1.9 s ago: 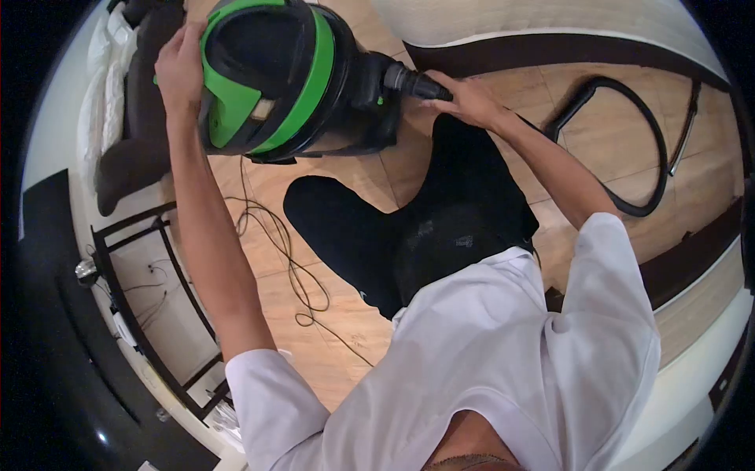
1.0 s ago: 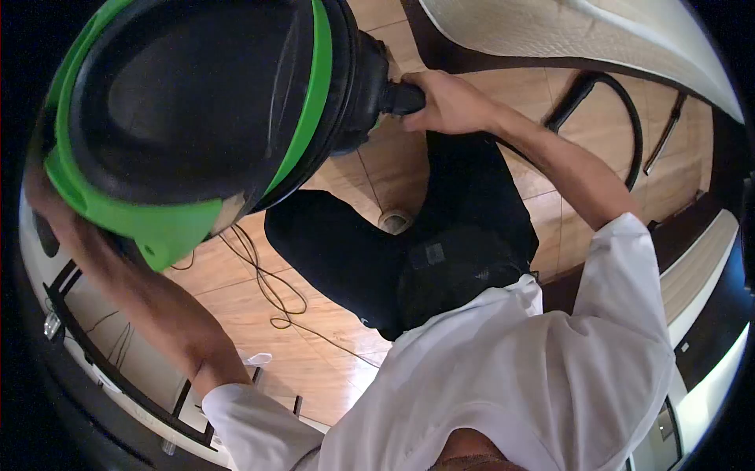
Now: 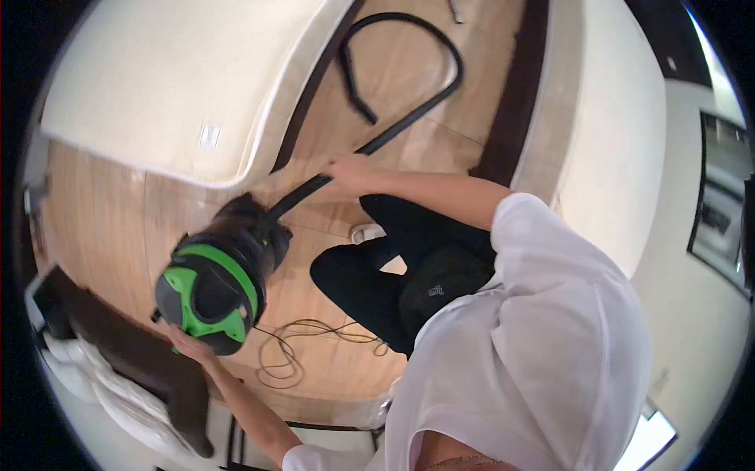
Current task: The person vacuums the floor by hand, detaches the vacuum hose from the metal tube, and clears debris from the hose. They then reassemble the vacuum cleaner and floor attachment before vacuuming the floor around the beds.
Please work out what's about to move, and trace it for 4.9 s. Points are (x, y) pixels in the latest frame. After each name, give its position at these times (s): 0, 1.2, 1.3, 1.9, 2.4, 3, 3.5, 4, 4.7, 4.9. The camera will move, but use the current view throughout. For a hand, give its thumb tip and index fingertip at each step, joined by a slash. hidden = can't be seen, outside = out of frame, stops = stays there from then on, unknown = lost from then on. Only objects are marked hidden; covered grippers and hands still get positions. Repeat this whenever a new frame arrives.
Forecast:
black vacuum hose with handle: (431, 104) (451, 71) stops
telescopic metal vacuum tube: (454, 9) outside outside outside (587, 18) hidden hidden (516, 427) (359, 282) (320, 273)
black vacuum floor nozzle: hidden hidden hidden outside outside hidden hidden hidden outside (283, 419)
left hand: (176, 324)/(168, 316) outside outside outside outside unknown
right hand: (327, 188)/(328, 173) (439, 18)/(450, 16) (437, 23)/(447, 21) (480, 56)/(484, 58) (628, 177)/(631, 182) (651, 218)/(658, 223) (708, 131)/(699, 102) unknown

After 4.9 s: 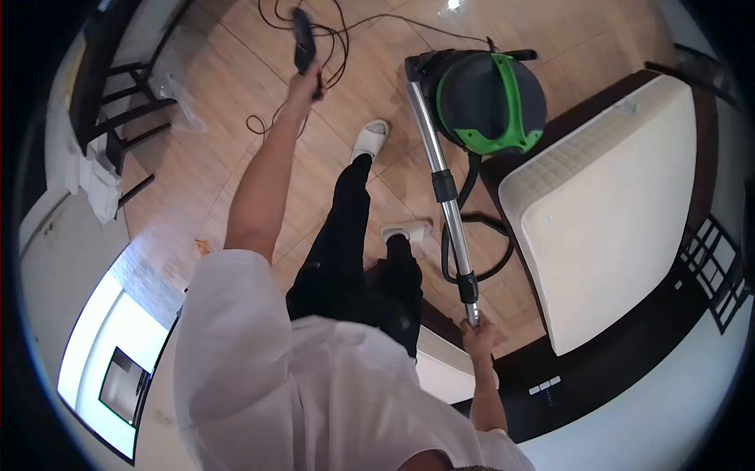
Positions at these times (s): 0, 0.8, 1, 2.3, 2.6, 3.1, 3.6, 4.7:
telescopic metal vacuum tube: (455, 230) (400, 140) (399, 141) (550, 386) (548, 388) (558, 388) (575, 419) (460, 352)
black vacuum floor nozzle: (304, 45) (357, 103) stops
left hand: (321, 52)/(324, 68) (370, 106)/(351, 108) (367, 112)/(348, 109) (450, 366)/(454, 357) (451, 372)/(456, 362) (466, 368)/(470, 357) (477, 395)/(487, 385) (418, 382)/(415, 373)
right hand: (463, 320)/(472, 314) (407, 169)/(404, 187) (412, 178)/(410, 194) (592, 402)/(590, 388) (590, 403)/(586, 390) (603, 411)/(601, 394) (609, 435)/(612, 423) (483, 337)/(480, 328)

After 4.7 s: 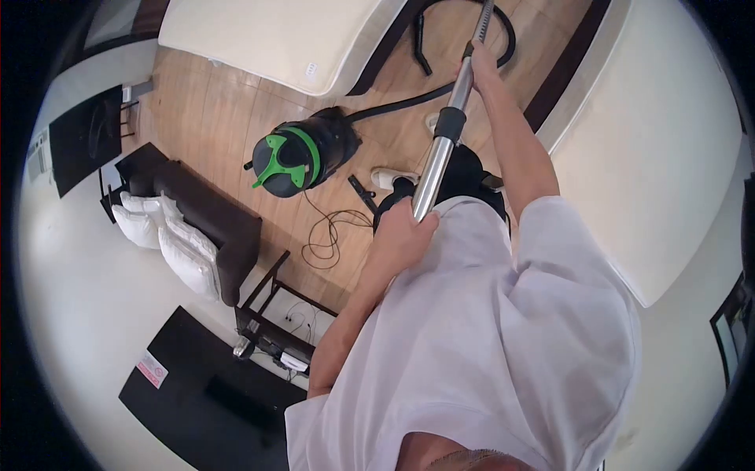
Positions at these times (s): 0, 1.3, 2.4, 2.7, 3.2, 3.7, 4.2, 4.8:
telescopic metal vacuum tube: (455, 104) (429, 144) (450, 137) (439, 135) (408, 151) (272, 213) (256, 242) (279, 200)
left hand: (430, 213)/(419, 217) (406, 227)/(391, 233) (431, 201)/(421, 220) (409, 204)/(396, 218) (301, 256)/(291, 248) (259, 215)/(272, 198) (232, 242)/(240, 226) (286, 191)/(299, 183)
right hand: (474, 36)/(462, 48) (442, 111)/(434, 123) (462, 104)/(454, 115) (457, 102)/(449, 116) (476, 99)/(468, 82) (344, 200)/(346, 184) (337, 235)/(368, 225) (338, 212)/(370, 207)

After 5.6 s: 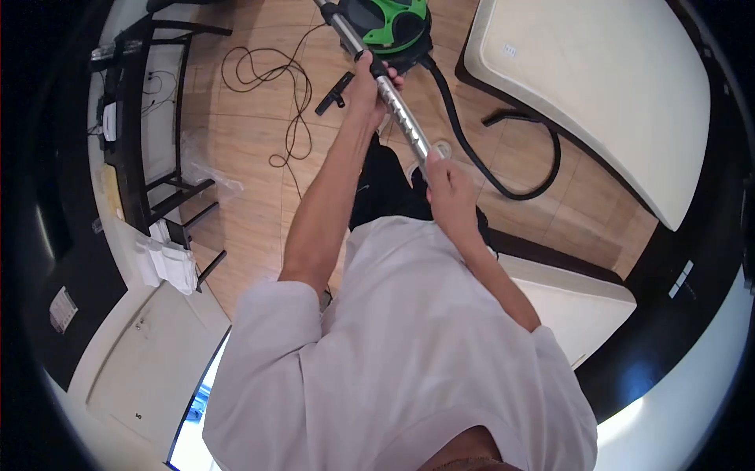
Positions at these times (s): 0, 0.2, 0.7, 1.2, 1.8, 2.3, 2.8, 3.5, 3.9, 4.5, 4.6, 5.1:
telescopic metal vacuum tube: (377, 73) (372, 78) (380, 91) (368, 90) (376, 81) (359, 96) (302, 92) outside outside outside outside outside
left hand: (364, 49)/(382, 63) (363, 57)/(381, 70) (367, 69)/(386, 78) (357, 68)/(376, 76) (385, 92)/(404, 102) (367, 99)/(393, 105) (335, 105)/(344, 109) (320, 20)/(313, 13) (320, 19)/(304, 13) (310, 101)/(308, 102) (314, 88)/(312, 89) (326, 84)/(326, 85)
right hand: (433, 149)/(426, 175) (434, 141)/(431, 173) (429, 161)/(428, 188) (412, 164)/(417, 183) (408, 119)/(406, 130) (402, 119)/(406, 124) (329, 30)/(356, 22) outside outside outside outside outside

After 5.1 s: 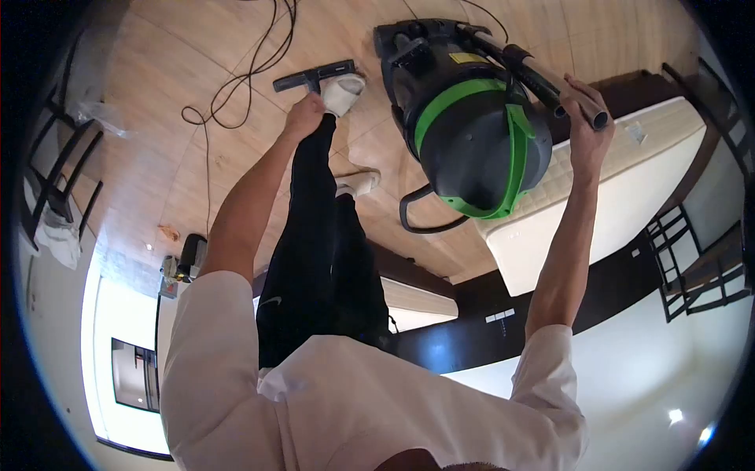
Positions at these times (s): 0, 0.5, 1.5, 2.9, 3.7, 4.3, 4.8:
black vacuum hose with handle: (419, 230) (419, 230) (419, 230) (400, 224) (386, 257) stops
telescopic metal vacuum tube: (543, 74) (526, 72) hidden hidden hidden hidden hidden
black vacuum floor nozzle: (314, 77) (313, 76) (317, 91) (377, 204) (308, 212) (389, 126) (378, 108)
left hand: (321, 101)/(320, 99) (315, 96)/(312, 95) (324, 123)/(320, 119) (388, 250)/(393, 242) (377, 248)/(388, 224) (474, 194)/(478, 179) (435, 189)/(439, 178)
right hand: (565, 93)/(569, 77) (550, 89)/(554, 72) (410, 233)/(408, 232) (429, 192)/(440, 188) (444, 211)/(479, 221) (440, 191)/(474, 197) (421, 222)/(456, 214)

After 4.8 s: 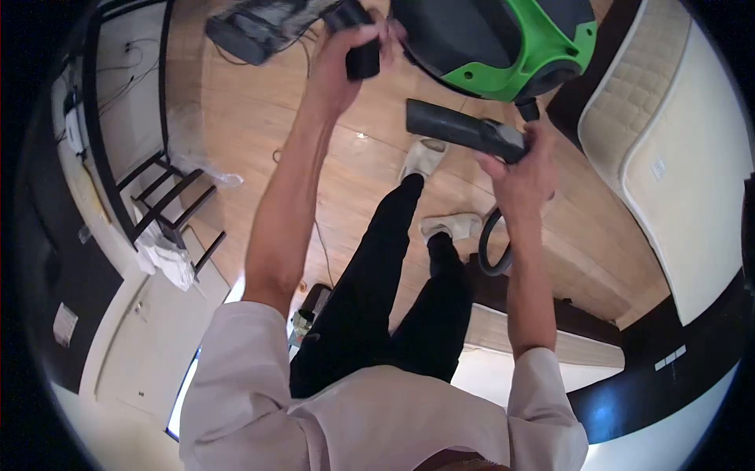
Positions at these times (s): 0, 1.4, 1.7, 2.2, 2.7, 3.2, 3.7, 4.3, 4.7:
black vacuum hose with handle: (490, 265) (533, 279) (498, 292) (506, 292) (555, 262) (555, 283) (552, 264) (536, 242) (526, 237)
black vacuum floor nozzle: (301, 19) (298, 242) (309, 253) (310, 248) (339, 245) (356, 258) (352, 257) (342, 274) (344, 242)
left hand: (361, 26)/(379, 22) (305, 252)/(329, 245) (309, 271)/(343, 256) (301, 264)/(336, 267) (329, 260)/(353, 279) (379, 276)/(394, 276) (363, 276)/(378, 280) (335, 291)/(364, 293) (359, 259)/(378, 261)
right hand: (475, 150)/(527, 121) (436, 301)/(437, 267) (504, 254)/(516, 220) (521, 260)/(534, 231) (506, 292)/(516, 264) (460, 306)/(469, 272) (462, 308)/(472, 278) (505, 296)/(526, 274) (510, 305)/(534, 288)

